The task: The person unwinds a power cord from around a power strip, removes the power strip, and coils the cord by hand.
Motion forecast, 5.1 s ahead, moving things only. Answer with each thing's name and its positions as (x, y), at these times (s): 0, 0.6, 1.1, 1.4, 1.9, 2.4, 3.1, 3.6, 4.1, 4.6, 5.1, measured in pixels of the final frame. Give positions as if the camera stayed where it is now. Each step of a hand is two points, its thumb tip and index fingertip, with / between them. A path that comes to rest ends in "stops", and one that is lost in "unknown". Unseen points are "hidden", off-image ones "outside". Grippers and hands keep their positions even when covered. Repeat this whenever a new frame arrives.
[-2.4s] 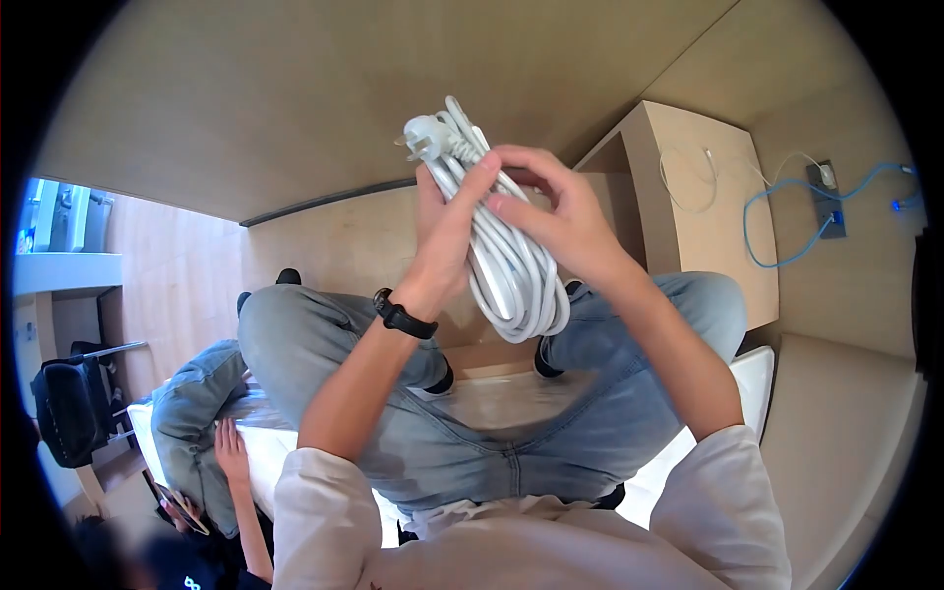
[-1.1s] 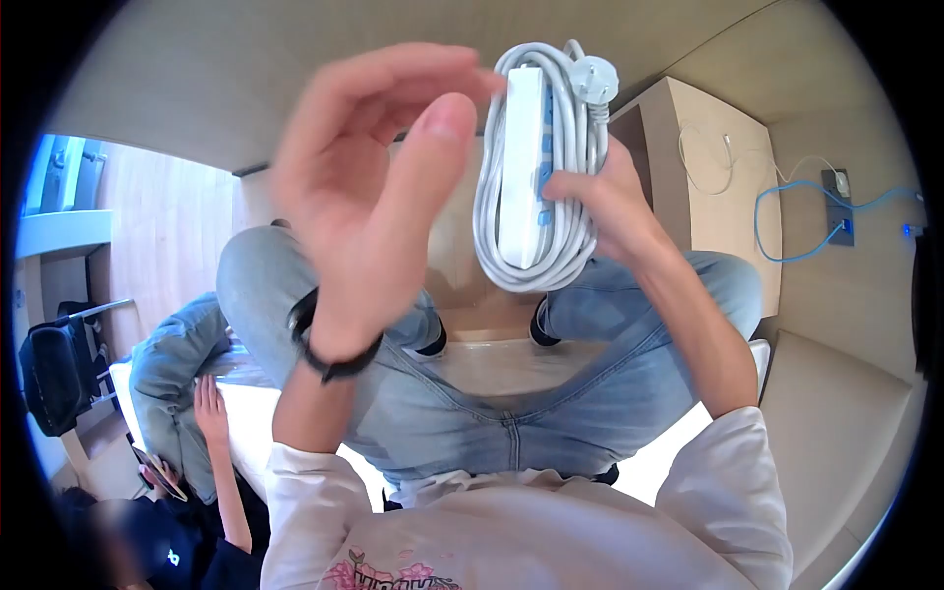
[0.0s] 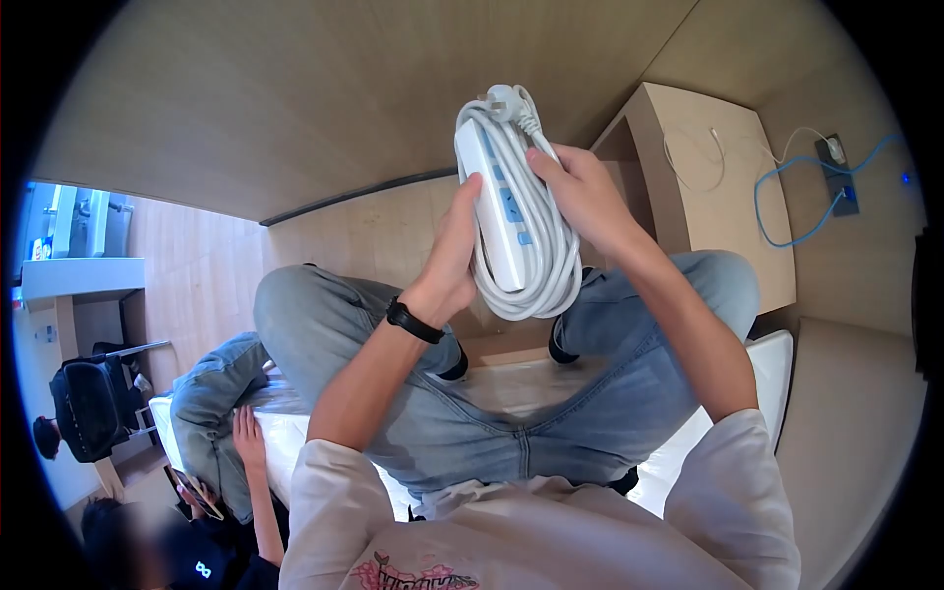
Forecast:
white power strip: (496, 204) (488, 189) (505, 177) (513, 178) (482, 201) (424, 165) (498, 175) hidden hidden hidden (495, 214)
white power cord with plug: (537, 214) (525, 214) (470, 189) (474, 176) (460, 204) (429, 189) (483, 184) (488, 193) (507, 192) (511, 205) (539, 204)
left hand: (479, 177)/(510, 188) (461, 187)/(492, 188) (501, 200)/(488, 172) (503, 215)/(490, 174) (431, 145)/(458, 164) (378, 139)/(389, 151) (487, 197)/(465, 187) (443, 154)/(486, 173) (458, 161)/(514, 200) (492, 187)/(514, 199) (540, 240)/(525, 226)
right hand: (532, 154)/(521, 171) (512, 187)/(517, 157) (500, 176)/(503, 152) (502, 188)/(516, 163) (488, 186)/(501, 171) (533, 140)/(525, 154) (522, 148)/(529, 182) (499, 189)/(516, 195) (478, 250)/(495, 215) (480, 234)/(481, 205) (532, 160)/(541, 141)

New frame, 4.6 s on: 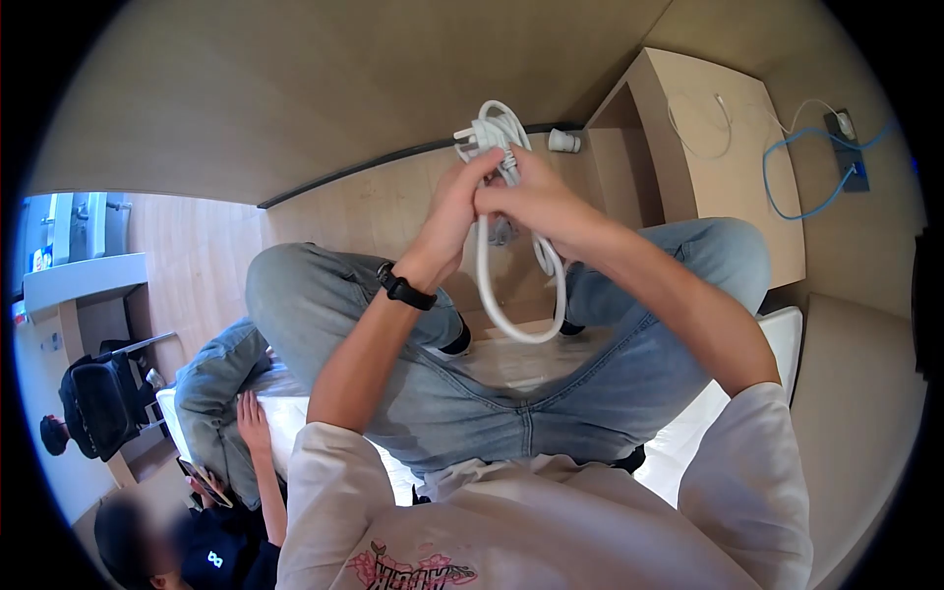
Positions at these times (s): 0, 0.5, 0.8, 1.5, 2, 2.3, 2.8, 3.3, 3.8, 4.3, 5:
white power strip: hidden (494, 183) (506, 182) (516, 194) (523, 202) stops
white power cord with plug: (504, 170) (536, 168) (541, 165) outside (640, 150) (634, 181) (535, 202) (534, 179) (575, 138) (569, 123) (490, 156)
left hand: (483, 152)/(509, 164) (538, 207)/(522, 193) (536, 209)/(523, 204) (519, 164)/(485, 90) unknown
right hand: (472, 201)/(473, 170) (523, 120)/(534, 100) (545, 100)/(556, 78) unknown

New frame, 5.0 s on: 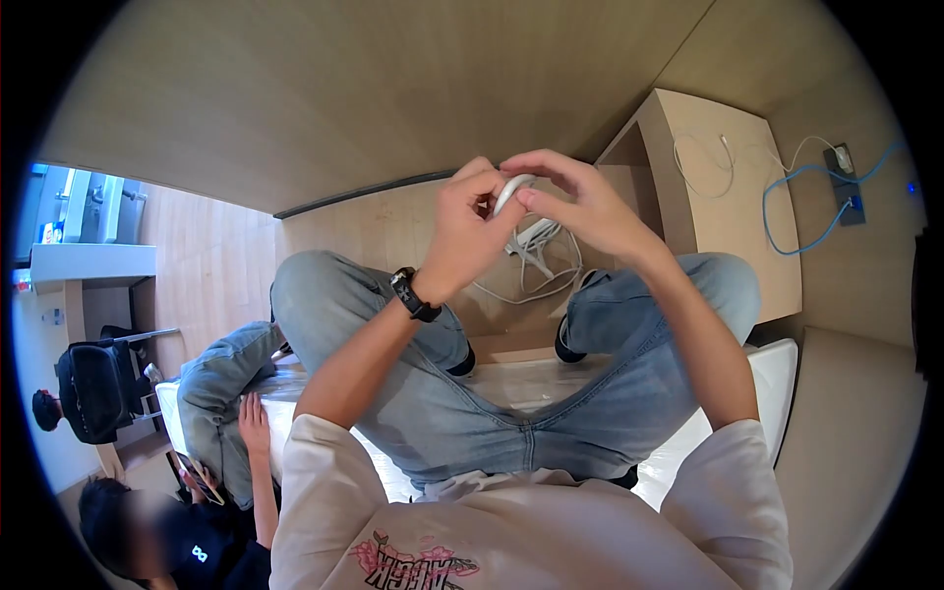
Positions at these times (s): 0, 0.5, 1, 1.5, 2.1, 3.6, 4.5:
white power cord with plug: (512, 189) (489, 171) (462, 184) (447, 187) (402, 176) (501, 176) (521, 210)
left hand: (528, 194)/(513, 206) (469, 138)/(472, 127) (466, 132)/(464, 161) (505, 159)/(481, 206) (375, 106)/(372, 139) (538, 183)/(517, 174) (558, 235)/(554, 208)
right hand: (519, 202)/(512, 168) (506, 224)/(507, 206) (497, 243)/(498, 220) (499, 247)/(497, 221) (498, 246)/(502, 238) (530, 217)/(518, 201) (549, 188)/(531, 146)

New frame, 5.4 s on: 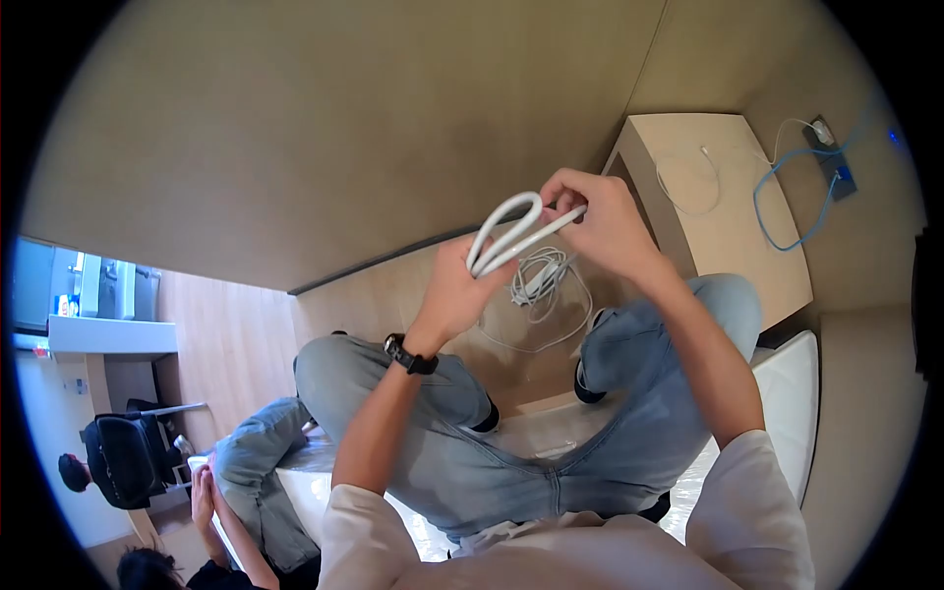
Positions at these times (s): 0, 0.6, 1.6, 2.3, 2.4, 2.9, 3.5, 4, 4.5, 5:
white power cord with plug: (509, 239) (524, 277) (553, 264) (445, 240) (406, 233) (445, 236) (499, 273) (526, 279) (516, 303) (500, 274)
left hand: (516, 266)/(503, 269) (545, 289)/(534, 276) (569, 311)/(566, 302) (485, 249)/(453, 273) (454, 230)/(426, 261) (470, 229)/(452, 237) (517, 311)/(526, 272) (514, 336)/(515, 320) (538, 322)/(533, 309) (526, 297)/(496, 298)
right hand: (563, 225)/(545, 205) (520, 264)/(493, 219) (520, 228)/(544, 215) (488, 352)/(487, 327) (492, 337)/(491, 318) (516, 290)/(504, 286) (525, 242)/(523, 223) (553, 276)/(522, 221) (529, 292)/(512, 275) (529, 231)/(524, 194)

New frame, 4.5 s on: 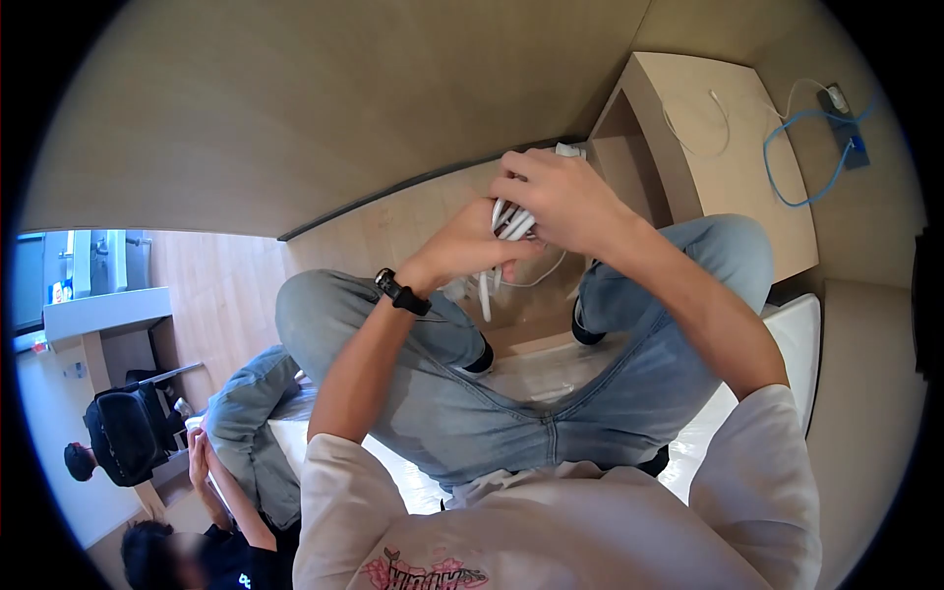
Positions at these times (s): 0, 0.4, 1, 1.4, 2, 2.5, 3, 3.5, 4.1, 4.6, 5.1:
white power cord with plug: (510, 226) (492, 190) (492, 168) (516, 182) (428, 168) (467, 170) (437, 164) (325, 173) (498, 215) (505, 211) (523, 200)
left hand: (535, 247)/(530, 233) (521, 214)/(488, 215) (544, 202)/(521, 175) (560, 239)/(548, 196) (465, 152)/(450, 158) (516, 186)/(491, 168) (482, 152)/(472, 160) (302, 125)/(299, 154) (537, 206)/(525, 215) (543, 213)/(523, 223) (537, 230)/(526, 224)
right hand: (525, 214)/(506, 193) (526, 146)/(521, 107) (512, 154)/(484, 149) (492, 207)/(491, 129) (478, 263)/(464, 179) (485, 290)/(485, 248) (478, 238)/(481, 206) (513, 212)/(514, 204) (528, 168)/(529, 146) (532, 157)/(522, 137) (547, 137)/(550, 125)

